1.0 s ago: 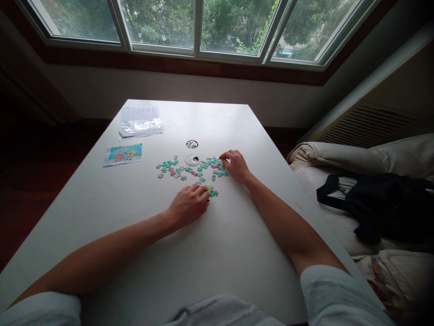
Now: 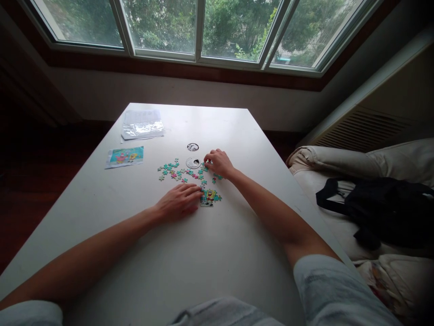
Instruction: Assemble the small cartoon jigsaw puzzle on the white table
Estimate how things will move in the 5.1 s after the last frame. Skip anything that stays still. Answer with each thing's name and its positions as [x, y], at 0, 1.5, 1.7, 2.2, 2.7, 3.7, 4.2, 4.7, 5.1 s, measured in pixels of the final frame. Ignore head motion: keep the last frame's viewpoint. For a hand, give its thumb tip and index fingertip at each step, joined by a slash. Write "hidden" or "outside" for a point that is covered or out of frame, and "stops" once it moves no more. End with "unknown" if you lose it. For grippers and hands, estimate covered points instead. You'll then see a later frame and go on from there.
teal jigsaw piece: hidden hidden [205, 176] [206, 176] [201, 182] [199, 185] [200, 187] hidden hidden
right hand: [205, 164]/[205, 163] [204, 176]/[202, 171] [205, 177]/[205, 174] [205, 177]/[205, 170] [202, 183]/[203, 183] [201, 185]/[200, 184] [210, 179]/[208, 179] [209, 183]/[208, 181] [203, 182]/[202, 182]

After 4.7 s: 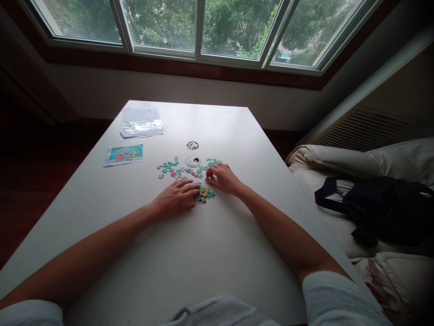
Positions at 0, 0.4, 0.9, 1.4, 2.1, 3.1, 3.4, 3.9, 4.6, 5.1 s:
partly assembled cartoon puzzle: [203, 194] [205, 196] [205, 196] [205, 196] [204, 196] [202, 190] [201, 187] stops
left hand: [195, 205]/[201, 193] [196, 208]/[203, 195] [195, 205]/[203, 196] [194, 204]/[202, 195] [194, 203]/[202, 195] [193, 197]/[201, 191] [192, 194]/[200, 187] [193, 186]/[197, 174] [177, 158]/[177, 157] [177, 160]/[175, 157]
right hand: [208, 181]/[208, 179] [203, 180]/[201, 180] [204, 180]/[200, 180] [201, 180]/[200, 181] [201, 180]/[199, 180] [208, 175]/[202, 172] stops

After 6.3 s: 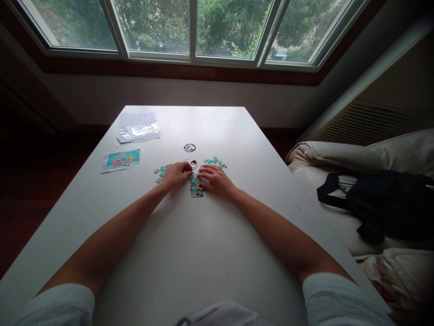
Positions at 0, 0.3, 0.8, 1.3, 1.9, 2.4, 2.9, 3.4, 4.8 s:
pink and teal jigsaw piece: hidden hidden hidden hidden hidden hidden [216, 168] [216, 168] [202, 174]
left hand: [192, 172]/[192, 172] [191, 173]/[192, 172] [190, 173]/[192, 173] [191, 174]/[192, 175] [195, 176]/[193, 180] [196, 177]/[194, 181] [195, 176]/[195, 179] [194, 174]/[195, 177] [200, 175]/[202, 172]
right hand: [201, 184]/[197, 178] [200, 184]/[197, 178] [200, 184]/[197, 178] [200, 184]/[196, 178] [219, 163]/[216, 163] [223, 165]/[221, 166] [216, 167]/[217, 167] [216, 168]/[218, 168] [204, 174]/[204, 172]

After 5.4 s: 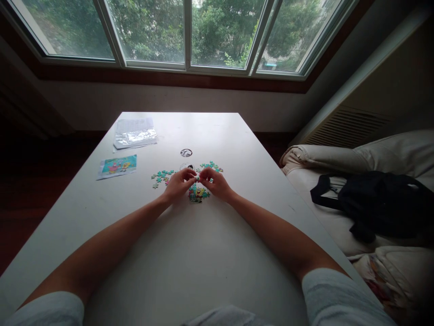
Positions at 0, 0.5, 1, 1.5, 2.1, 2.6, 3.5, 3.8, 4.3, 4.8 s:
pink and teal jigsaw piece: [197, 178] [188, 185] [188, 190] stops
pink jigsaw piece: hidden hidden hidden hidden hidden [205, 176] [204, 177] [199, 179] [196, 178] [195, 180]
left hand: [195, 180]/[196, 177] [187, 185]/[187, 185] [187, 189]/[187, 189] [188, 190]/[187, 191] [190, 190]/[188, 191] [172, 168]/[174, 168] [173, 168]/[178, 168] [193, 179]/[193, 180] stops
right hand: [200, 180]/[201, 179] [198, 189]/[198, 188] [197, 192]/[197, 188] [197, 191]/[198, 188] [205, 178]/[203, 176] [206, 177]/[205, 175] [205, 177]/[205, 175] [201, 178]/[202, 174] [196, 182]/[198, 180] [197, 181]/[197, 182]

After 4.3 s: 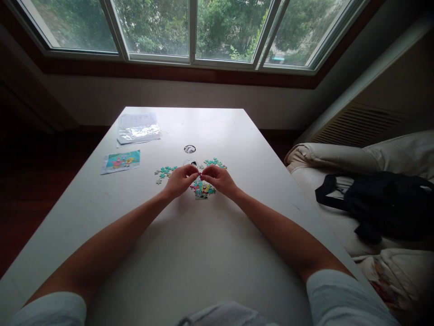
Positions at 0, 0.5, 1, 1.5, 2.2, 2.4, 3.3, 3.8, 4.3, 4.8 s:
partly assembled cartoon puzzle: [201, 189] [201, 189] [202, 190] [204, 182] stops
pink jigsaw piece: [200, 175] [199, 177] [193, 183] [194, 180] [196, 180] [197, 180] [197, 181] hidden hidden hidden
left hand: [199, 175]/[199, 175] [198, 177]/[198, 175] [193, 183]/[193, 183] [192, 179]/[193, 179] [196, 179]/[197, 179] [197, 180]/[197, 181] [198, 181]/[197, 182] [197, 182]/[196, 185] [198, 180]/[198, 181] [198, 182]/[200, 181]
right hand: [201, 179]/[203, 176] [201, 177]/[202, 178] [202, 184]/[202, 183] [204, 180]/[203, 176] [205, 179]/[203, 176] [204, 179]/[203, 176] [205, 179]/[203, 176] [220, 164]/[217, 164] [225, 168]/[223, 166] [224, 171]/[221, 172]

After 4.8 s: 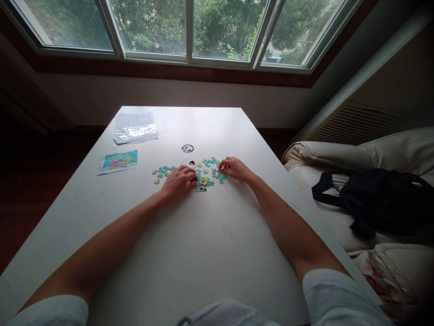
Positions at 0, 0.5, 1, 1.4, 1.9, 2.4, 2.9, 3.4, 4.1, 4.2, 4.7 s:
pink and teal jigsaw piece: [220, 170] [217, 171] [217, 171] [210, 170] [202, 174] [199, 176] [186, 173] [188, 178] stops
left hand: [196, 181]/[198, 181] [195, 180]/[197, 181] [190, 176]/[193, 177] [187, 173]/[191, 174] [197, 178]/[198, 178] [196, 174]/[196, 175] [184, 173]/[188, 171] [186, 177]/[188, 177] stops
right hand: [222, 170]/[219, 171] [220, 172]/[218, 170] [219, 173]/[220, 171] [211, 171]/[210, 168] [203, 174]/[206, 172] [200, 178]/[201, 178] [200, 183]/[199, 181] [199, 187]/[196, 181] [199, 187]/[195, 181] [199, 187]/[195, 181] [201, 182]/[198, 178]

